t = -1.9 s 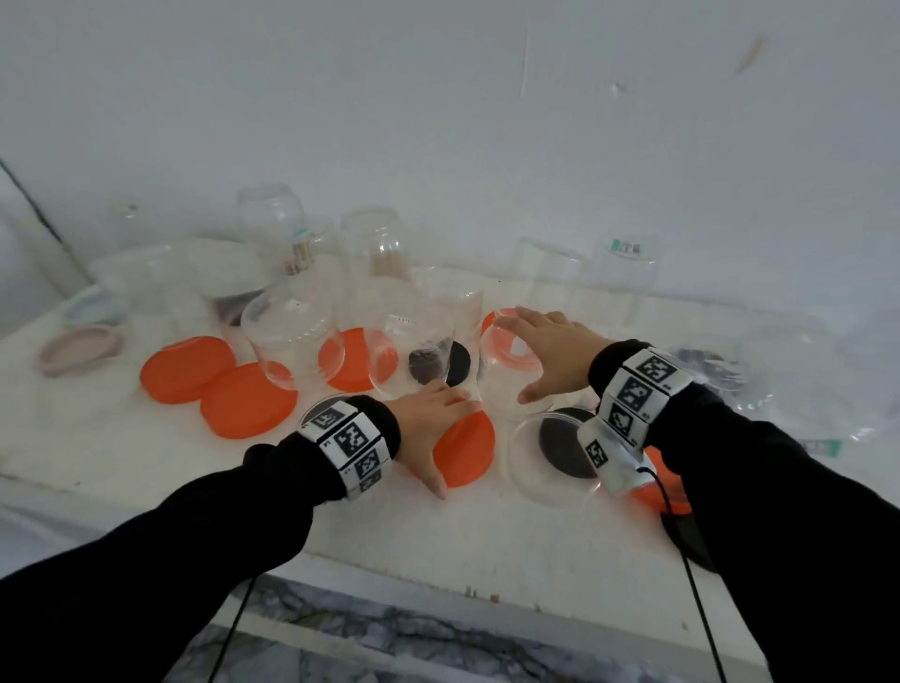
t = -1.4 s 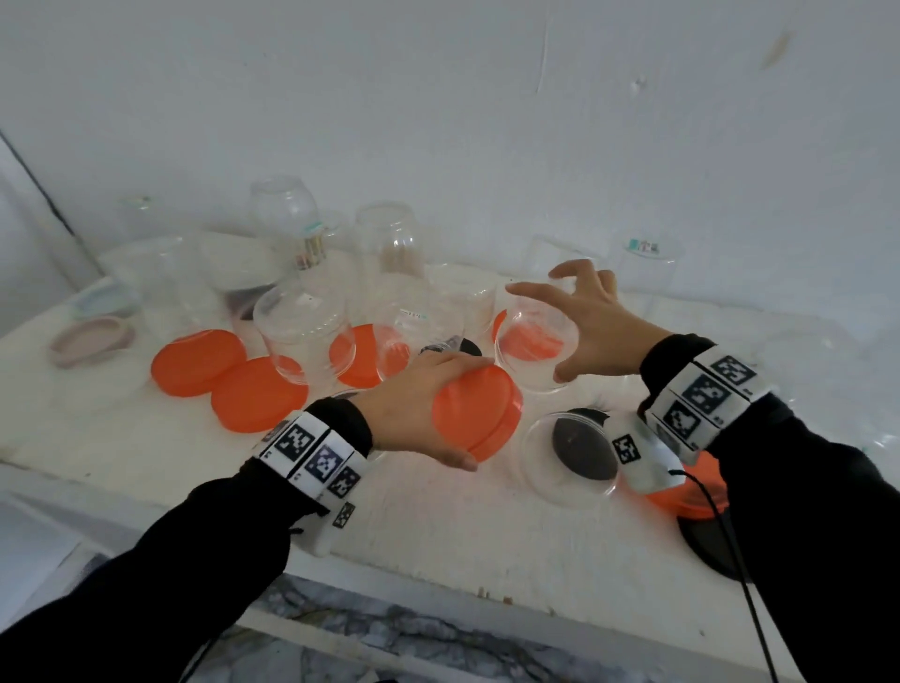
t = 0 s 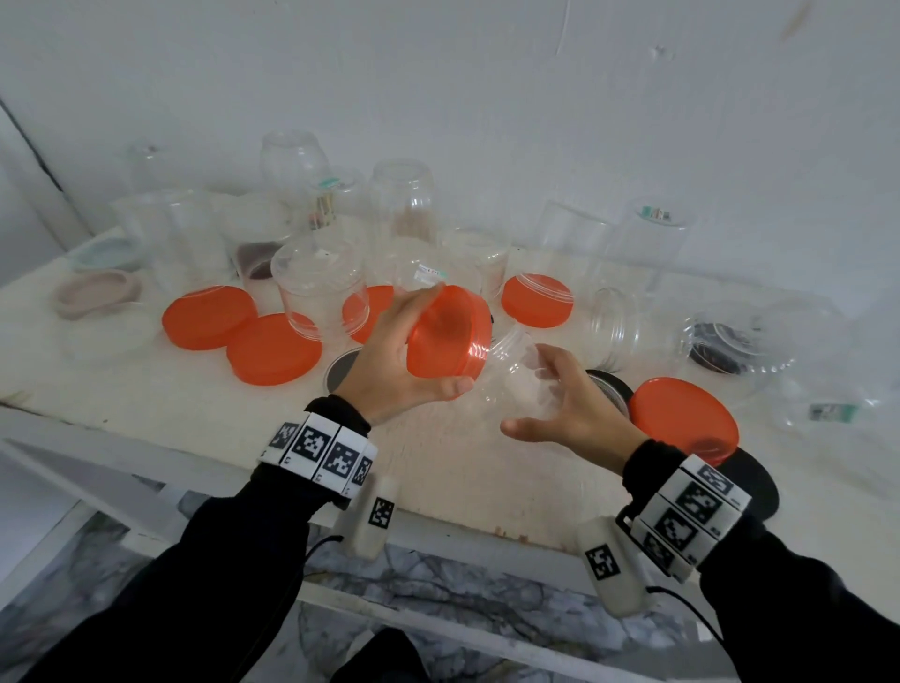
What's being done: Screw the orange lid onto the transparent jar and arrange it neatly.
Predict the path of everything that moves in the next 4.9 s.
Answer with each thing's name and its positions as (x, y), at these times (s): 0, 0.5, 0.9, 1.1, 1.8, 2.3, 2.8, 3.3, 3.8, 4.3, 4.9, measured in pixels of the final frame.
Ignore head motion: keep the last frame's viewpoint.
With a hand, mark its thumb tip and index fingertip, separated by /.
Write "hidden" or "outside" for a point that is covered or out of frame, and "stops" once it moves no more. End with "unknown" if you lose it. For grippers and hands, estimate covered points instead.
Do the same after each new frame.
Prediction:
orange screw lid: (450, 335) (469, 350) (483, 364) (488, 364) (500, 374) (486, 379) (486, 386) stops
transparent plastic jar: (515, 379) (504, 398) (500, 408) (501, 408) (500, 412) (485, 420) stops
left hand: (472, 376)/(444, 283) (483, 391)/(469, 314) (498, 404)/(492, 330) (502, 406)/(498, 332) (511, 433)/(523, 342) (475, 441)/(481, 333) (465, 432)/(488, 348) (479, 437)/(490, 342) (486, 441)/(494, 349) (476, 440)/(492, 348) (469, 440)/(479, 345)
right hand: (499, 424)/(526, 345) (499, 444)/(522, 360) (497, 439)/(512, 360) (497, 440)/(511, 362) (498, 443)/(514, 356) (482, 422)/(449, 315) (513, 425)/(434, 346) (490, 426)/(439, 340) (508, 429)/(430, 359) (495, 422)/(430, 357) (471, 415)/(444, 334)

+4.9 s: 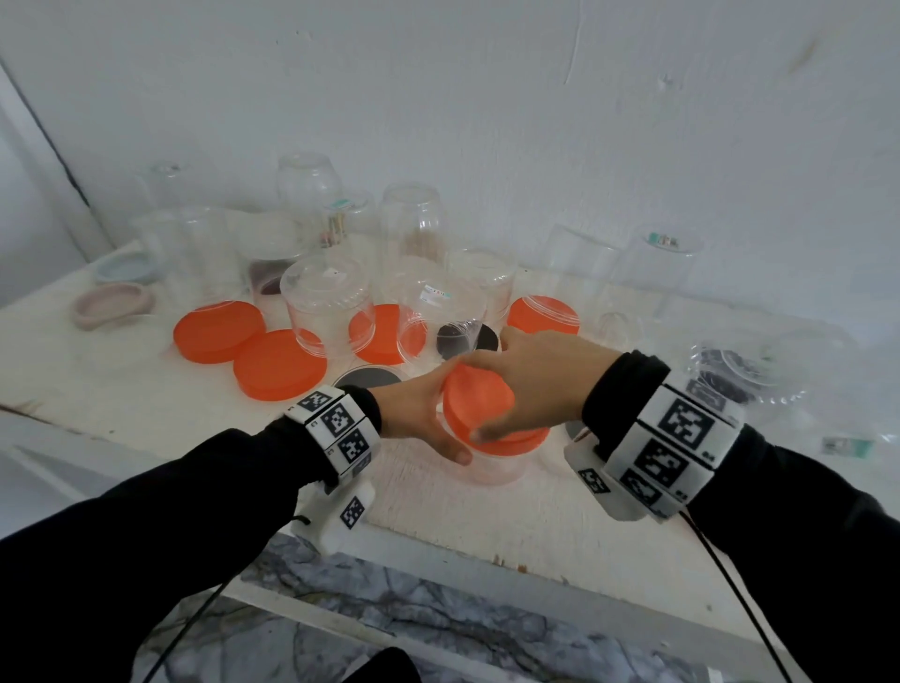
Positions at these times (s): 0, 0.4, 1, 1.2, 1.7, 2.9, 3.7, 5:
orange screw lid: (492, 408) (489, 413) (486, 413) (487, 414) (552, 293) (484, 180) (480, 223) (483, 224)
transparent plastic jar: (487, 446) (485, 449) (484, 450) (484, 451) (526, 327) (472, 208) (481, 255) (481, 262)
left hand: (469, 463)/(482, 367) (459, 460)/(486, 378) (461, 470)/(495, 383) (458, 462)/(492, 378) (434, 313)/(430, 278) (365, 263)/(359, 251) (368, 262)/(363, 254) (358, 327)/(313, 248)
right hand: (471, 438)/(447, 355) (487, 459)/(431, 377) (468, 455)/(442, 366) (468, 452)/(444, 361) (523, 336)/(530, 231) (464, 197)/(485, 148) (464, 232)/(466, 207) (417, 344)/(393, 272)

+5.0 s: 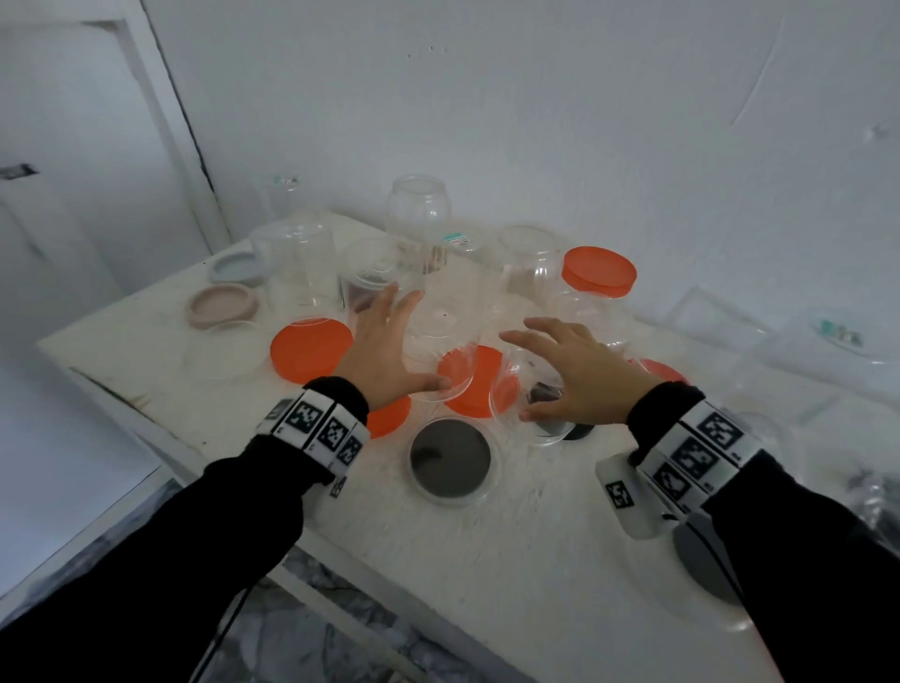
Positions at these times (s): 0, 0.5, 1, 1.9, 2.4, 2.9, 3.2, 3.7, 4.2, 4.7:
orange screw lid: (385, 413) (385, 413) (385, 413) (385, 413) (373, 399) (388, 385) (428, 389) (557, 472) (615, 527) (619, 529)
transparent plastic jar: (536, 394) (595, 433) (631, 477) (595, 495) (577, 479) (562, 485) (581, 497) (585, 520) (592, 538) (589, 545)
transparent plastic jar: (433, 345) (484, 347) (572, 379) (565, 410) stops
left hand: (452, 381)/(419, 287) (491, 362)/(458, 290) (564, 398)/(543, 316) (399, 370)/(399, 361) (401, 424)/(390, 355) (412, 418)/(401, 334) (456, 438)/(448, 331) (577, 542)/(588, 404) (630, 606)/(652, 475) (611, 587)/(662, 497)
right hand: (515, 416)/(499, 328) (579, 458)/(568, 358) (615, 516)/(616, 399) (583, 538)/(599, 411) (563, 545)/(582, 414) (561, 555)/(595, 438) (559, 564)/(619, 487) (574, 581)/(631, 475) (576, 587)/(616, 486) (575, 588)/(616, 482)

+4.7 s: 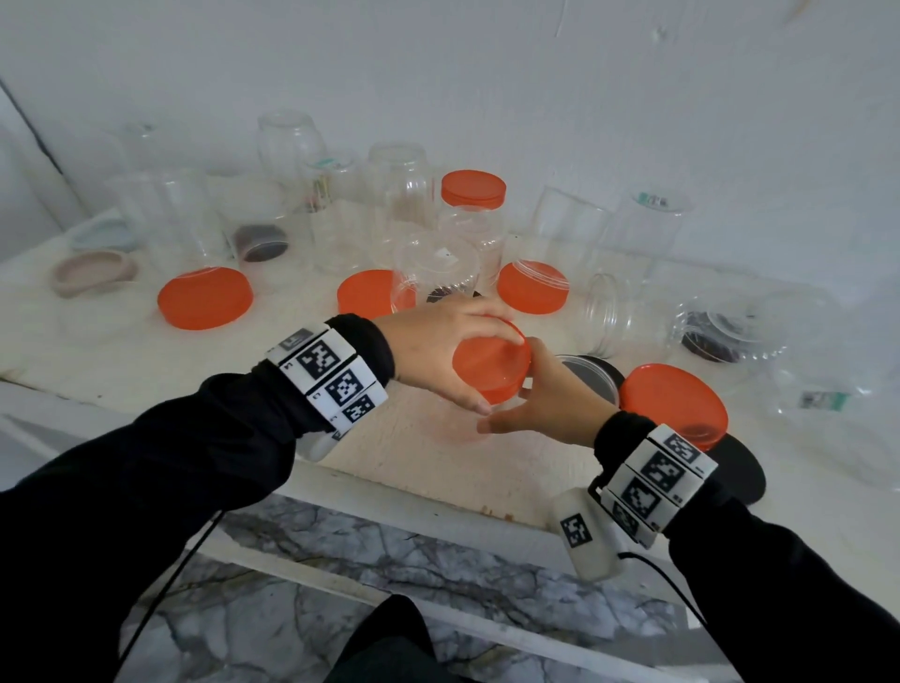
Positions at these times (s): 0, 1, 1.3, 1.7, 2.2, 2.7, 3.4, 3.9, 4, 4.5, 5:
left hand: (492, 406)/(525, 334) (474, 408)/(469, 320) (471, 405)/(490, 315) (476, 409)/(488, 320) (475, 408)/(483, 324) (468, 407)/(477, 324) (468, 408)/(480, 324) (470, 409)/(481, 328) (467, 408)/(478, 329) (463, 413)/(484, 333) (473, 415)/(488, 334)
right hand: (470, 423)/(498, 344) (484, 386)/(426, 319) (508, 390)/(429, 330) (504, 393)/(432, 334) (492, 396)/(428, 332) (469, 391)/(435, 322) (490, 407)/(430, 331) (484, 408)/(425, 332) (471, 407)/(432, 323) (455, 399)/(452, 318) (460, 397)/(466, 313)

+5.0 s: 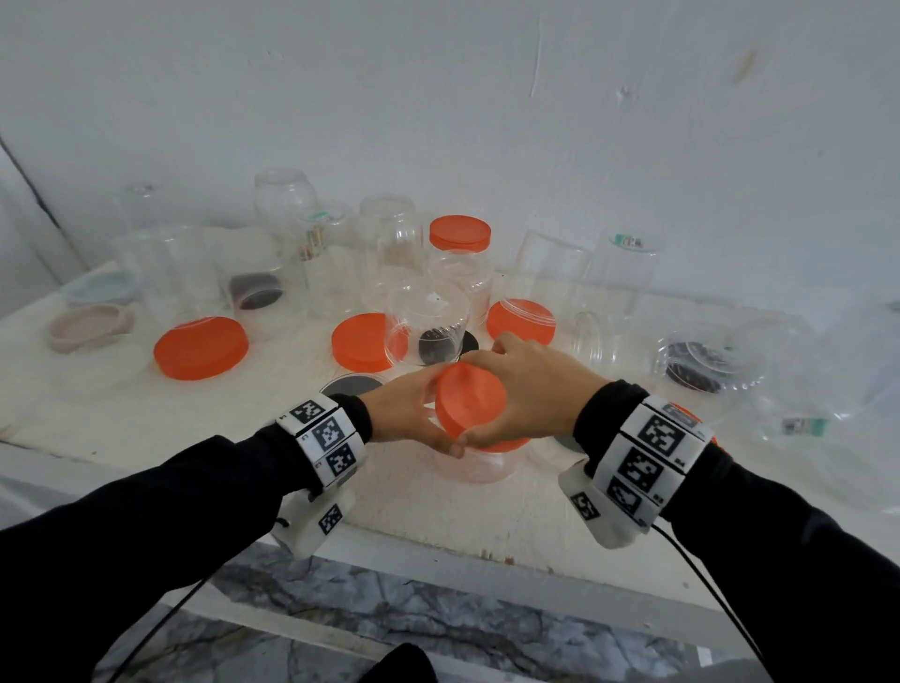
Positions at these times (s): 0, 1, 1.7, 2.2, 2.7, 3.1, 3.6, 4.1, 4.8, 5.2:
orange screw lid: (481, 406) (519, 171) (507, 195) (482, 228) (484, 237) stops
transparent plastic jar: (477, 448) (496, 196) (496, 226) (479, 260) (481, 270) stops
transparent plastic jar: (426, 323) (426, 323) (426, 323) (426, 323) (426, 323) (426, 323) (426, 323) (428, 333) (472, 325) (482, 347)
left hand: (468, 457)/(479, 376) (415, 236)/(408, 194) (407, 226)/(409, 204) (409, 225)/(408, 209) (409, 227)/(409, 210) (407, 227)/(409, 206) (374, 226)/(385, 213) (370, 328)/(383, 314) (383, 369)/(409, 323) (387, 361)/(412, 314)
right hand: (454, 440)/(457, 356) (488, 192)/(536, 126) (480, 217)/(515, 163) (454, 240)/(478, 206) (459, 243)/(477, 226) (466, 218)/(473, 200) (392, 331)/(394, 259) (404, 355)/(395, 273) (459, 357)/(478, 277) (460, 381)/(497, 305)

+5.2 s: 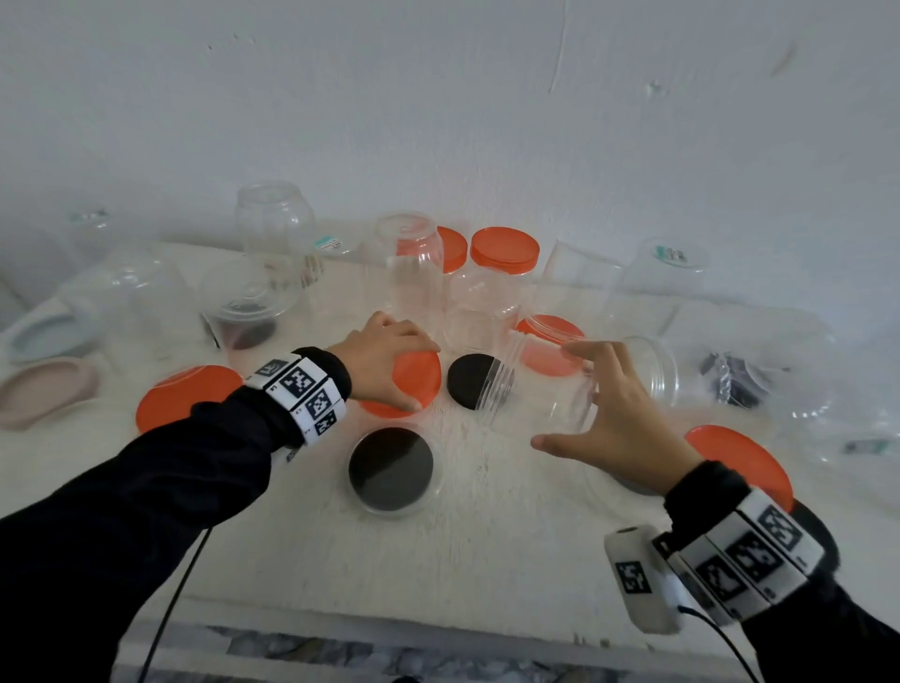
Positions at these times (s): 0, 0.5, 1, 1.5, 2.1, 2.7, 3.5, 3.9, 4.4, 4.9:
orange screw lid: (404, 380) (432, 394) (493, 413) (536, 452) (555, 460) (555, 457) (546, 467) (546, 466) (545, 468) (552, 471)
transparent plastic jar: (536, 390) (529, 429) (547, 455) (530, 462) (523, 481) (526, 489) stops
left hand: (423, 409)/(441, 349) (460, 421)/(459, 345) (517, 440)/(513, 353) (567, 480)/(561, 388) (588, 498)/(590, 420) (548, 544)/(516, 399) (524, 516)/(543, 427) (532, 521)/(543, 418) (541, 527)/(538, 413) (530, 518)/(531, 411)
right hand: (529, 441)/(558, 346) (530, 489)/(578, 400) (551, 527)/(593, 413) (543, 511)/(560, 435) (548, 514)/(566, 440) (567, 495)/(534, 378) (576, 511)/(485, 426) (575, 506)/(482, 428) (574, 508)/(483, 426) (548, 518)/(488, 415)

